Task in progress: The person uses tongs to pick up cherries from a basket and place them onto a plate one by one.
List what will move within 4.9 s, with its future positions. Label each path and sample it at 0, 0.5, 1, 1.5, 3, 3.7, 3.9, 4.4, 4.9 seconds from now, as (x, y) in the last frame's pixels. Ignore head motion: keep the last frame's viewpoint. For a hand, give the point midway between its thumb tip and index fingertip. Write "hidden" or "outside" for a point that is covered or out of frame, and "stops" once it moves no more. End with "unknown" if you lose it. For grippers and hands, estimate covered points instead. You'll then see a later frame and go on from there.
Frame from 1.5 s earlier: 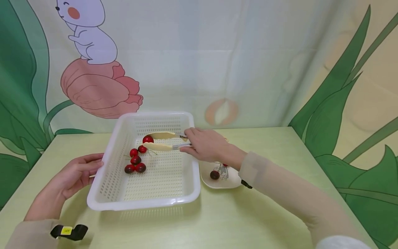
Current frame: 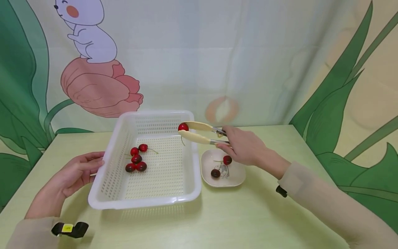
yellow-tipped metal tongs: (213, 136) (229, 143) (237, 149) (236, 154) (214, 127) (186, 137) (180, 140) (172, 147) (167, 156)
bright red cherry: (183, 128) (200, 134) (210, 142) (210, 150) (215, 163) stops
right hand: (215, 139) (227, 145) (235, 150) (234, 154) (215, 131) (190, 136) (186, 140) (179, 147) (174, 154)

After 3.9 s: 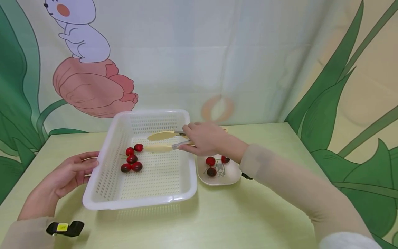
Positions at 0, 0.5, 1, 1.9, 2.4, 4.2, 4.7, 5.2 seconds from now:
yellow-tipped metal tongs: (176, 140) (168, 146) (163, 155) (157, 162) (156, 161) (172, 144) (182, 143) (196, 142)
dark red cherry: (137, 166) (137, 166) (137, 166) (137, 166) (137, 167) (151, 144) (161, 141) (175, 139)
dark red cherry: (126, 167) (126, 167) (126, 167) (126, 167) (126, 169) (133, 171) stops
right hand: (182, 140) (175, 146) (170, 153) (164, 158) (163, 159) (179, 144) (188, 144) (200, 143)

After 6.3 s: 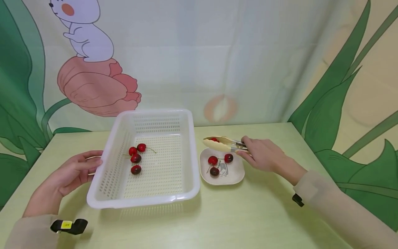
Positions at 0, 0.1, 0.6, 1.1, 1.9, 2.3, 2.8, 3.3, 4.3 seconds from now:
yellow-tipped metal tongs: (234, 146) (235, 147) (239, 153) (237, 148) (231, 134) (223, 131) (208, 129) (194, 132) (173, 135)
dark red cherry: (214, 141) (215, 142) (218, 149) (220, 164) stops
right hand: (231, 147) (232, 149) (235, 152) (234, 150) (227, 137) (222, 135) (210, 132) (199, 133) (178, 137)

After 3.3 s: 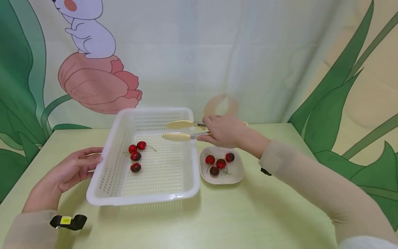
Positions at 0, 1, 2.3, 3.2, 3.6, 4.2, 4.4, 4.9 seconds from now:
yellow-tipped metal tongs: (195, 131) (174, 133) (164, 140) (161, 142) (160, 144) (160, 139) (162, 139) (165, 135)
red and black cherry: (141, 145) (141, 145) (141, 145) (141, 145) (142, 146) (140, 141) (142, 141) (141, 134)
bright red cherry: (132, 149) (132, 149) (132, 149) (132, 149) (132, 149) (131, 146) (141, 149) (141, 145)
right hand: (199, 132) (179, 135) (169, 142) (166, 143) (166, 144) (166, 140) (168, 139) (172, 137)

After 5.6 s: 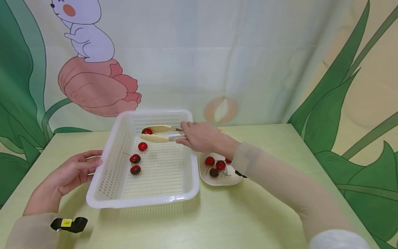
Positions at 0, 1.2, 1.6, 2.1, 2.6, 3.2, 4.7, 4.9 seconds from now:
yellow-tipped metal tongs: (173, 133) (200, 134) (212, 135) (225, 139) (235, 144) (237, 154) (235, 144) (233, 139)
red and black cherry: (147, 132) (172, 128) (184, 127) (199, 129) (210, 134) (212, 147) (212, 160) (212, 160)
right hand: (180, 136) (203, 138) (212, 139) (224, 142) (233, 147) (235, 155) (230, 145) (228, 141)

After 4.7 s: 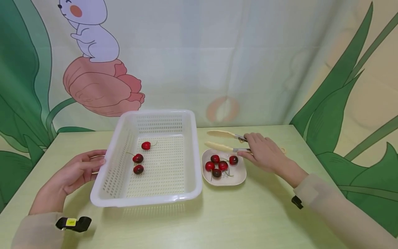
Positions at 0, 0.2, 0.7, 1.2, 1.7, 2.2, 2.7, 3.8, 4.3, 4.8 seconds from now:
yellow-tipped metal tongs: (237, 143) (235, 139) (226, 133) (215, 129) (204, 129) (191, 129) (177, 130) (167, 140) (165, 143) (165, 146)
right hand: (232, 144) (231, 141) (224, 136) (215, 133) (205, 131) (193, 129) (181, 131) (171, 140) (169, 142) (168, 143)

